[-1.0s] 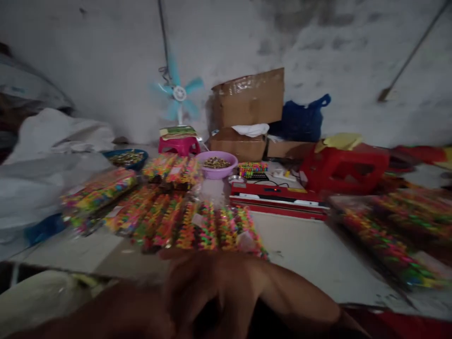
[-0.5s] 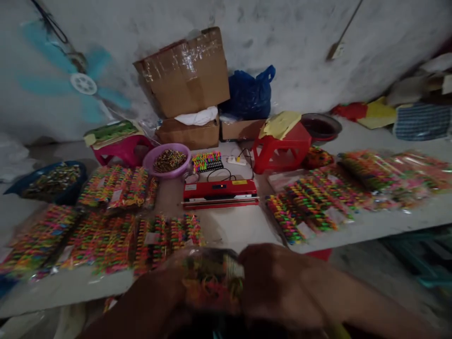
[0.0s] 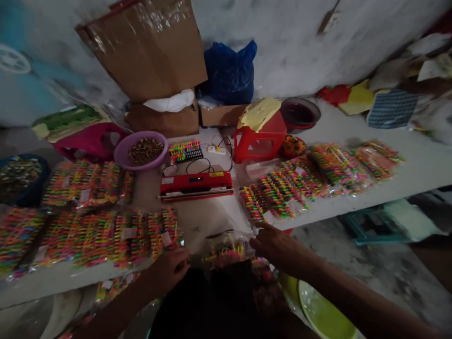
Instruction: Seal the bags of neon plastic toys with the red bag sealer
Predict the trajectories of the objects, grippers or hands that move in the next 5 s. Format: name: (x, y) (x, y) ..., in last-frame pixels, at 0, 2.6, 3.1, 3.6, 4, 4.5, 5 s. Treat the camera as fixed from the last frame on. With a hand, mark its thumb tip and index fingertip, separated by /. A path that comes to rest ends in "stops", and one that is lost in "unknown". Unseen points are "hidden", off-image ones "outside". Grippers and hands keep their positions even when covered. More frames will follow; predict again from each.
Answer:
clear bag of neon plastic toys: (226, 250) (204, 224) (204, 223) (202, 220) stops
left hand: (186, 262)/(191, 265) (184, 192)/(181, 193) (184, 191)/(182, 194) (182, 188)/(182, 190) (182, 184)/(181, 183) (179, 187)/(182, 188) (182, 188)/(183, 189)
right hand: (256, 248)/(253, 250) (217, 188)/(218, 189) (218, 188)/(217, 188) (218, 187)/(218, 187) (215, 182)/(213, 184) stops

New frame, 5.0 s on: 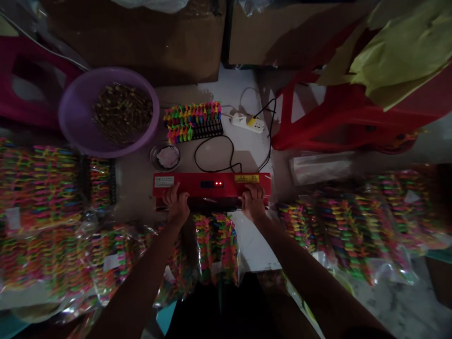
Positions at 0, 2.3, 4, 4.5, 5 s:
clear bag of neon plastic toys: (217, 248) (435, 221) (352, 232) stops
clear bag of neon plastic toys: (168, 262) hidden (182, 267) (181, 284) (196, 272)
left hand: (186, 195)/(189, 195) outside/(446, 252) unknown
right hand: (241, 195)/(242, 196) outside (204, 218)/(204, 219) (208, 236)/(217, 235) (222, 224)/(224, 218)

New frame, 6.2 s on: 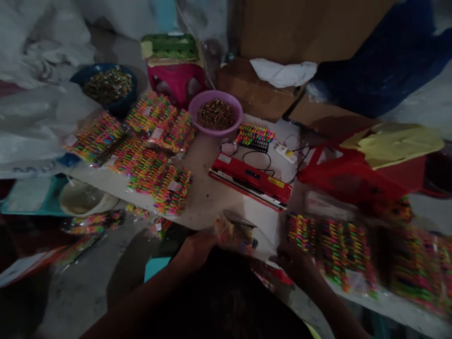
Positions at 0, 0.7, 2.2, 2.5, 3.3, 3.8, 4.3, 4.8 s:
clear bag of neon plastic toys: (236, 235) (232, 227) (229, 219) (227, 216) (234, 223) (235, 215) stops
left hand: (216, 244)/(222, 245) (199, 232)/(209, 229) (207, 207)/(203, 206) (213, 203)/(215, 198) (233, 185)/(233, 191) (224, 178)/(225, 179) (234, 176)/(233, 173) (234, 172)/(233, 170)
right hand: (273, 254)/(280, 261) (271, 224)/(266, 222) (266, 217)/(264, 217) (256, 212)/(251, 212) (263, 197)/(261, 204) (277, 203)/(274, 203) (267, 194)/(266, 195) (270, 192)/(268, 193)

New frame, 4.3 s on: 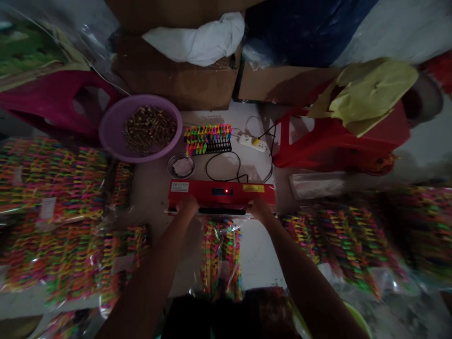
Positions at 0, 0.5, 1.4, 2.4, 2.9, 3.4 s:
clear bag of neon plastic toys: (221, 256) (221, 256) (221, 256) (222, 260) (221, 262) (223, 267)
clear plastic offcut strip: hidden hidden hidden (229, 189) (229, 171) (224, 165)
left hand: (201, 205)/(196, 205) (196, 205)/(194, 201) (199, 197)/(196, 190) (198, 250)/(196, 244) (214, 228)/(211, 227) (210, 228)/(209, 227)
right hand: (248, 208)/(247, 209) (251, 207)/(248, 209) (247, 204)/(246, 204) (235, 153)/(235, 155) (237, 142)/(239, 145) (246, 216)/(246, 219)

